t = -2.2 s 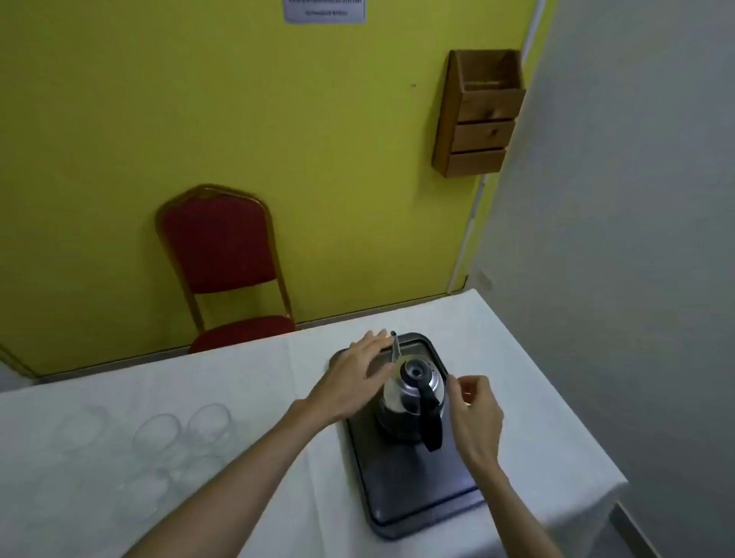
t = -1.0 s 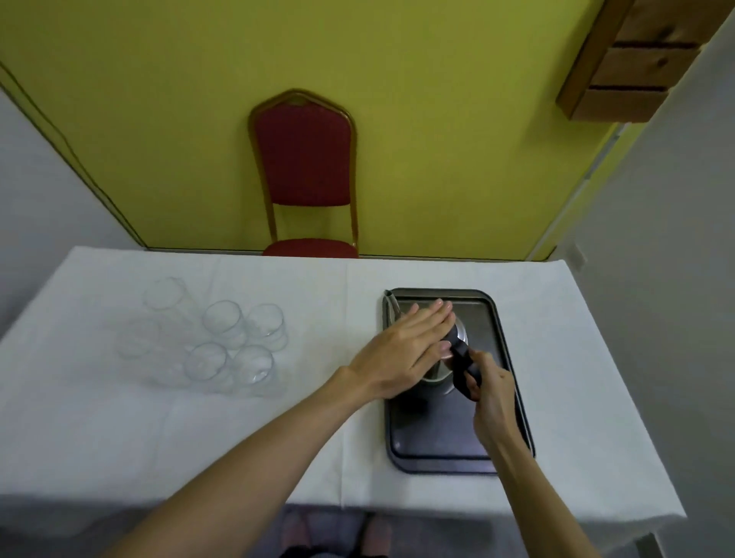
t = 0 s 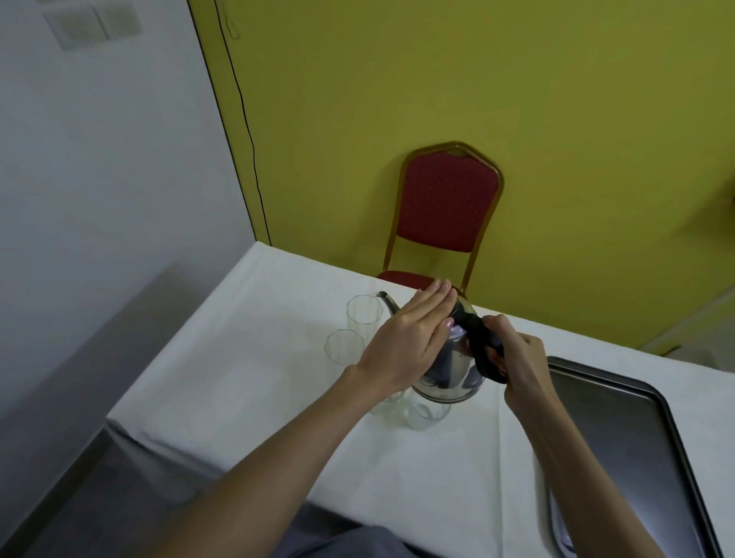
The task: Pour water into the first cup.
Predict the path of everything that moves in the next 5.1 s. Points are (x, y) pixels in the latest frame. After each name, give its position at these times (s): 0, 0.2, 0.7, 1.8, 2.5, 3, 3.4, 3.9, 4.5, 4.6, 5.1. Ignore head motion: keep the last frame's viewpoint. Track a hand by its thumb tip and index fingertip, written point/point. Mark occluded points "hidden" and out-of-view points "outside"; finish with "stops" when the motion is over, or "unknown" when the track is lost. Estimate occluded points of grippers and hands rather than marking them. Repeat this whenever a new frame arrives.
steel kettle with black handle: (446, 354) (446, 358) (466, 360) (474, 355) (472, 356) (473, 354) (474, 351) stops
left hand: (449, 316)/(451, 286) (444, 319)/(446, 287) (458, 319)/(455, 285) (465, 311)/(459, 277) (460, 311)/(455, 277) (462, 309)/(456, 275) (462, 306)/(456, 273) (460, 305)/(454, 271) stops
right hand: (482, 320)/(478, 341) (477, 316)/(471, 340) (489, 311)/(497, 340) (492, 298)/(500, 326) (490, 296)/(495, 324) (492, 292)/(495, 319) (494, 288)/(494, 315) (491, 284)/(492, 314) (485, 283)/(487, 312) stops

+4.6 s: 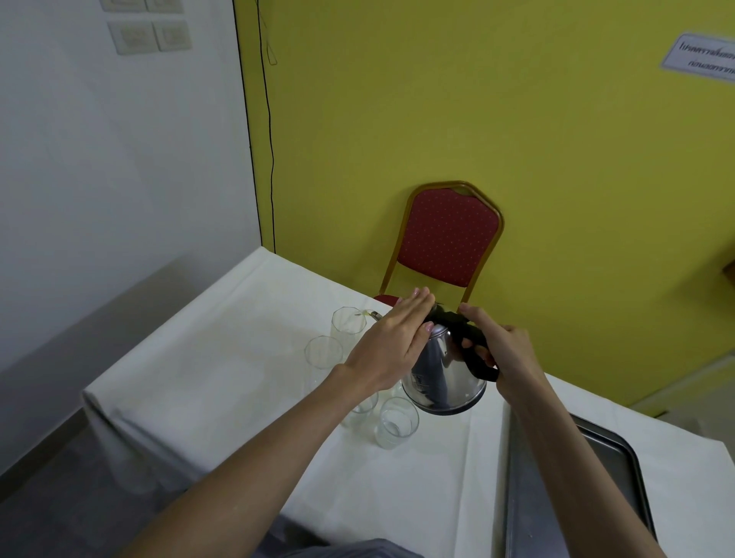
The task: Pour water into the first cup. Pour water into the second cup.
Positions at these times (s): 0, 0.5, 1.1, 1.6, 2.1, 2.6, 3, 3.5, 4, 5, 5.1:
steel kettle with black handle: (441, 366) (441, 366) (441, 365) (435, 369) (417, 365) (418, 395) (429, 393) (433, 392) stops
left hand: (431, 321)/(430, 290) (430, 320)/(430, 289) (430, 319)/(429, 288) (432, 322)/(433, 291) (435, 330)/(435, 297) (403, 352)/(396, 317) (412, 348)/(400, 314) (415, 347)/(401, 311) (415, 348)/(402, 314) stops
right hand: (458, 305)/(458, 335) (456, 305)/(458, 335) (456, 305)/(458, 334) (460, 307)/(456, 337) (465, 318)/(461, 349) (431, 315)/(434, 365) (440, 309)/(440, 359) (448, 301)/(443, 357) (451, 302)/(445, 359) stops

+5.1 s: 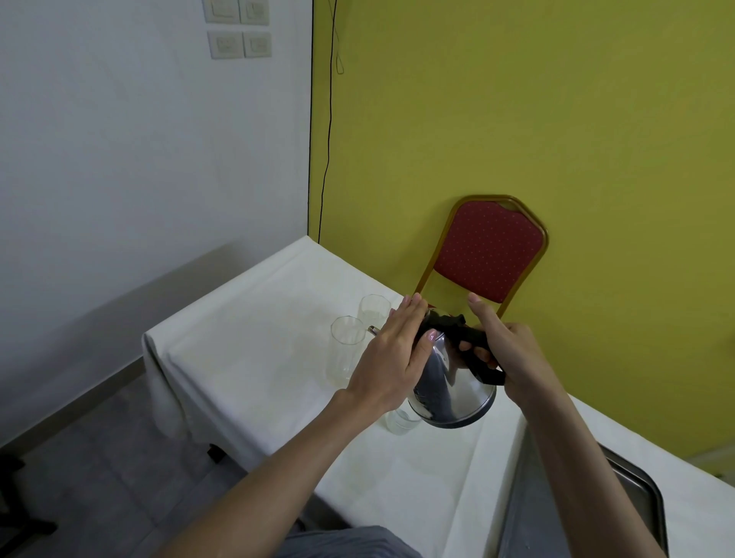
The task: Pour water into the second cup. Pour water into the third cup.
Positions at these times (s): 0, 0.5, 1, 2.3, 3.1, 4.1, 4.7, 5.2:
steel kettle with black handle: (446, 375) (445, 378) (445, 376) (439, 373) (423, 379) (490, 395) (483, 393) (481, 390)
left hand: (433, 331)/(426, 298) (433, 333)/(426, 299) (433, 331)/(424, 298) (428, 327)/(420, 295) (425, 336)/(419, 305) (494, 361)/(491, 325) (469, 358)/(467, 324) (467, 353)/(464, 321)
right hand: (469, 294)/(461, 345) (462, 300)/(464, 347) (452, 305)/(458, 348) (444, 307)/(449, 342) (441, 322)/(443, 358) (515, 347)/(513, 378) (490, 334)/(491, 368) (486, 330)/(488, 365)

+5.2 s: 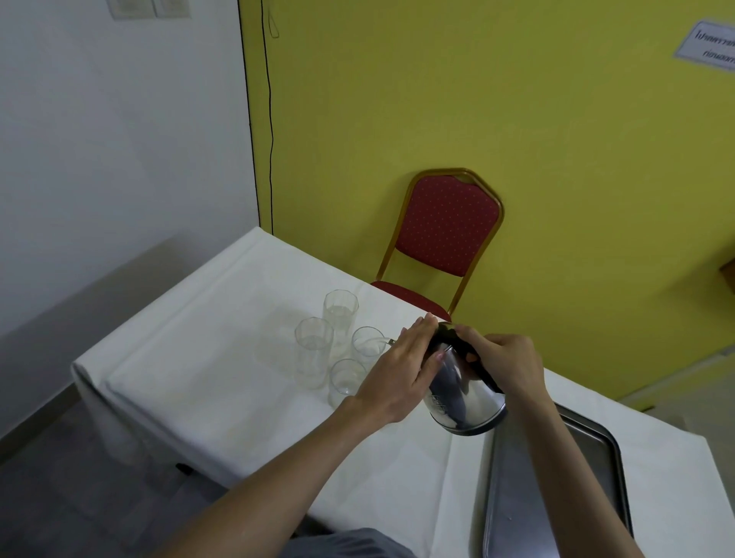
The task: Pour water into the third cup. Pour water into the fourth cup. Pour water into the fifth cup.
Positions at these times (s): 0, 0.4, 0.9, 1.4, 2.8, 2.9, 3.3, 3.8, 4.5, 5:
steel kettle with black handle: (459, 385) (459, 385) (458, 389) (452, 390) (513, 417) (517, 416) (519, 417) (521, 415) (507, 425) (477, 431)
left hand: (443, 350)/(437, 314) (442, 349)/(434, 314) (443, 354)/(435, 316) (457, 356)/(453, 317) (497, 386)/(486, 340) (500, 386)/(488, 340) (496, 387)/(484, 342) (499, 384)/(487, 339) (497, 395)/(487, 349) (515, 423)/(504, 375)
right hand: (459, 322)/(464, 358) (456, 321)/(463, 359) (456, 324)/(461, 362) (472, 338)/(472, 372) (512, 350)/(526, 396) (515, 350)/(530, 395) (512, 350)/(531, 395) (515, 345)/(531, 389) (518, 362)/(520, 405) (523, 406)/(526, 431)

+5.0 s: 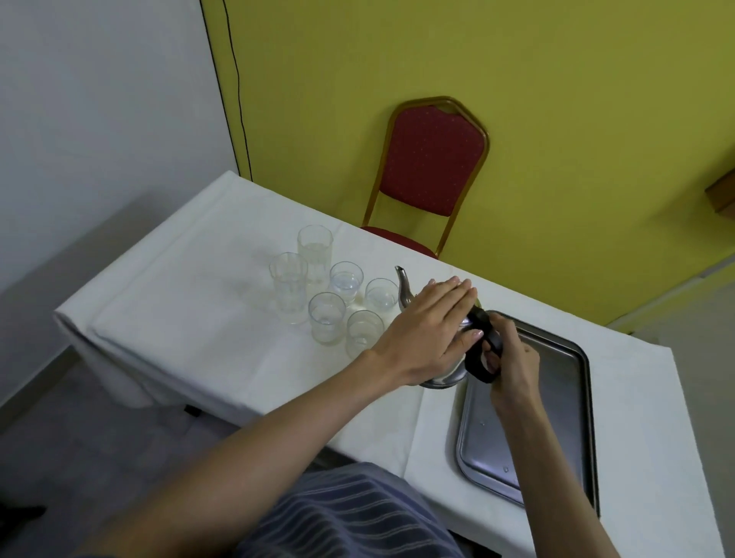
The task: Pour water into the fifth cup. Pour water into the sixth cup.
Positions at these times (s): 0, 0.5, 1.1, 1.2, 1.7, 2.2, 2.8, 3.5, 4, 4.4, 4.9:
steel kettle with black handle: (443, 343) (418, 338) (407, 325) (407, 323) (406, 322) (404, 325) (415, 346) (454, 367) (462, 347) (465, 341) (462, 337)
left hand: (477, 331)/(470, 290) (407, 311)/(389, 271) (386, 298)/(363, 267) (384, 297)/(362, 266) (382, 296)/(359, 266) (380, 298)/(358, 268) (413, 317)/(400, 274) (444, 344)/(429, 299) (437, 323)/(415, 286) (436, 322)/(410, 283) (433, 320)/(405, 283)
right hand: (488, 317)/(489, 338) (416, 276)/(424, 313) (385, 260)/(410, 297) (383, 259)/(408, 295) (375, 256)/(401, 291) (373, 259)/(399, 295) (428, 285)/(432, 322) (461, 307)/(465, 344) (443, 282)/(462, 314) (436, 278)/(457, 308) (430, 279)/(456, 305)

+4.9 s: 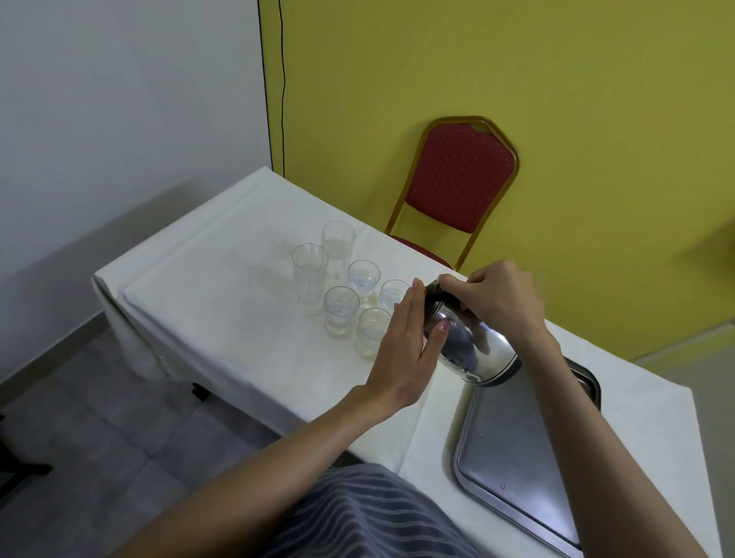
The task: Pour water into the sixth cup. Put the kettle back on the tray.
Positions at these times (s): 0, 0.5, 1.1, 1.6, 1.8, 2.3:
steel kettle with black handle: (471, 338) (467, 340) (470, 354) (503, 385) (540, 399) (570, 416)
left hand: (444, 317)/(420, 280) (442, 317)/(419, 281) (451, 334)/(435, 291) (528, 383)/(539, 345) (563, 406)/(581, 373) (584, 433)/(607, 403)
right hand: (445, 278)/(469, 307) (442, 279)/(465, 307) (464, 296)/(476, 333) (572, 375)/(557, 396) (610, 408)/(598, 419) (614, 440)/(601, 446)

